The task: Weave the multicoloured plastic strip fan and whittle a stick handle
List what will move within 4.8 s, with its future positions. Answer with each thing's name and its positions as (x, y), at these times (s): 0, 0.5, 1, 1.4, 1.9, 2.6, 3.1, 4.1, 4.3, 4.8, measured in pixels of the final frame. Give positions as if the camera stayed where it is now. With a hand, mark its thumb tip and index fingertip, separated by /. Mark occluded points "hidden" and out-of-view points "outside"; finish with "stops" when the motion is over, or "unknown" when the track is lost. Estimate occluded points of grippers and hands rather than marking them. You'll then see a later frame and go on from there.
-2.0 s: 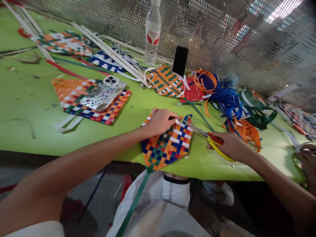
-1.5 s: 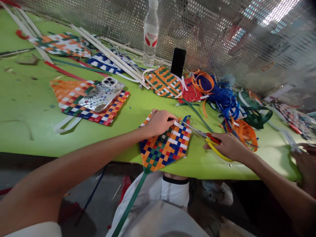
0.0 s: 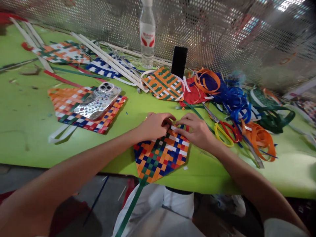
multicoloured woven fan with long green strip: (160, 151) (160, 151) (159, 151) (160, 150) (160, 151) (160, 148) (160, 146) (163, 142) stops
left hand: (168, 126)/(176, 121) (167, 127)/(176, 123) (167, 127)/(176, 123) (167, 127)/(176, 123) (170, 128)/(176, 122) (170, 129)/(171, 129) (172, 129)/(173, 131) stops
right hand: (175, 130)/(174, 127) (175, 127)/(179, 131) (174, 129)/(177, 131) (173, 126)/(177, 129) (173, 130)/(176, 127) (177, 127)/(176, 129) (177, 128)/(175, 128) (179, 130)/(177, 131) (180, 131)/(176, 132) (181, 133)/(174, 136)

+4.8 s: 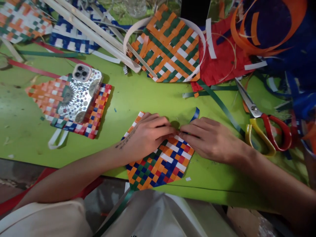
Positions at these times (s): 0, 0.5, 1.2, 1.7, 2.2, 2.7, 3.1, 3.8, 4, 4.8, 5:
multicoloured woven fan with long green strip: (159, 152) (158, 153) (158, 153) (157, 152) (156, 152) (153, 151) (152, 155) (169, 106) (175, 118) (182, 127) (183, 130)
left hand: (172, 132)/(175, 134) (173, 131)/(175, 134) (173, 136)/(176, 134) (173, 134)/(175, 132) (173, 134)/(174, 131) (164, 131)/(170, 130) (161, 133)/(168, 132) (163, 76)/(151, 81) (162, 94)/(154, 94) (166, 112)/(167, 100) (167, 114)/(165, 104)
right hand: (187, 139)/(177, 141) (191, 136)/(179, 138) (184, 130)/(180, 132) (180, 137)/(179, 135) (179, 137)/(177, 134) (180, 136)/(176, 136) (181, 138)/(174, 133) (196, 98)/(199, 62) (191, 107)/(192, 94) (198, 112)/(197, 103) (199, 112)/(197, 100)

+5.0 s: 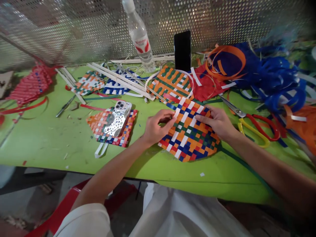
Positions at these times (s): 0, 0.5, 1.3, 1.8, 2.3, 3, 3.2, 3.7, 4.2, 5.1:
multicoloured woven fan with long green strip: (189, 130) (192, 132) (188, 136) (188, 139) (188, 139) (187, 139) (186, 139) (190, 138) (189, 135) (181, 147)
left hand: (177, 120)/(174, 115) (177, 119)/(176, 120) (179, 122)/(180, 122) (177, 126)/(177, 123) (176, 127)/(177, 125) (173, 128)/(174, 128) (174, 127)/(174, 128) (177, 127)/(173, 124) (183, 117)/(184, 116) (182, 124)/(183, 126)
right hand: (196, 116)/(194, 110) (194, 119)/(194, 107) (185, 124)/(180, 118) (185, 125)/(180, 121) (185, 125)/(179, 121) (185, 127)/(176, 123) (184, 127)/(176, 123) (184, 124)/(179, 120) (190, 118)/(183, 111) (186, 122)/(181, 122)

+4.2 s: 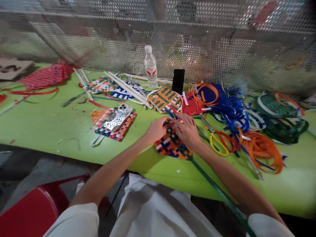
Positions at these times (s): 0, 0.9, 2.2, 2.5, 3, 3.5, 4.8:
multicoloured woven fan with long green strip: (173, 138) (166, 147) (165, 149) (164, 149) (165, 141) (163, 143) (163, 146)
left hand: (171, 124)/(172, 124) (169, 129)/(170, 131) (170, 130)/(169, 133) (170, 132)/(170, 134) (168, 124)/(169, 126) (167, 123)/(167, 127) (170, 128)/(171, 128)
right hand: (176, 125)/(171, 119) (173, 128)/(170, 129) (172, 128)/(171, 128) (172, 129)/(171, 130) (176, 120)/(174, 118) (174, 123)/(175, 118) (173, 127)/(176, 126)

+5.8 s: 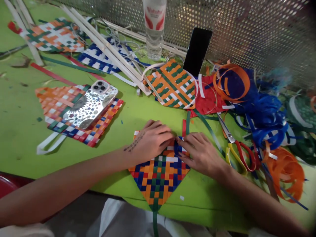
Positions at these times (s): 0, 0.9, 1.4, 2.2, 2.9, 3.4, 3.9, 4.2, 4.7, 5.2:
red and yellow handled scissors: (232, 140) (232, 140) (232, 140) (232, 140) (232, 140) (232, 140) (266, 155) (231, 185) (218, 179) (214, 176)
left hand: (172, 139)/(173, 138) (177, 157)/(179, 144) (175, 159)/(179, 144) (178, 162)/(179, 145) stops
right hand: (179, 151)/(176, 140) (186, 149)/(186, 151) (175, 162)/(183, 154) (181, 161)/(183, 157) (212, 157)/(213, 149) (232, 159)/(244, 157) (254, 170)/(271, 153) (239, 193)/(238, 179) (232, 191)/(227, 178) (228, 185)/(225, 174)

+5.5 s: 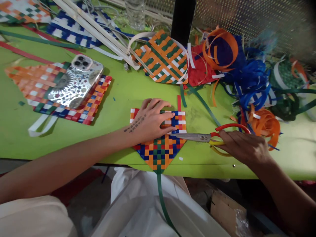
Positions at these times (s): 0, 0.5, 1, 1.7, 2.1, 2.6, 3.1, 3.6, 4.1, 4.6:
red and yellow handled scissors: (206, 138) (222, 115) stops
left hand: (176, 128)/(173, 117) (174, 125)/(172, 117) (175, 125)/(173, 116) (173, 122)/(173, 112) (172, 121)/(172, 112) (164, 117)/(172, 112) (170, 124)/(169, 118) (168, 122)/(166, 121) (168, 122)/(168, 119) (167, 121)/(168, 119)
right hand: (218, 142)/(215, 136) (228, 128)/(233, 116) (179, 140)/(172, 141) (176, 129)/(180, 124) (171, 129)/(178, 124) (173, 123)/(180, 124) (174, 115)/(177, 114) (176, 116)/(175, 116) (175, 114)/(175, 117) (174, 115)/(175, 120)

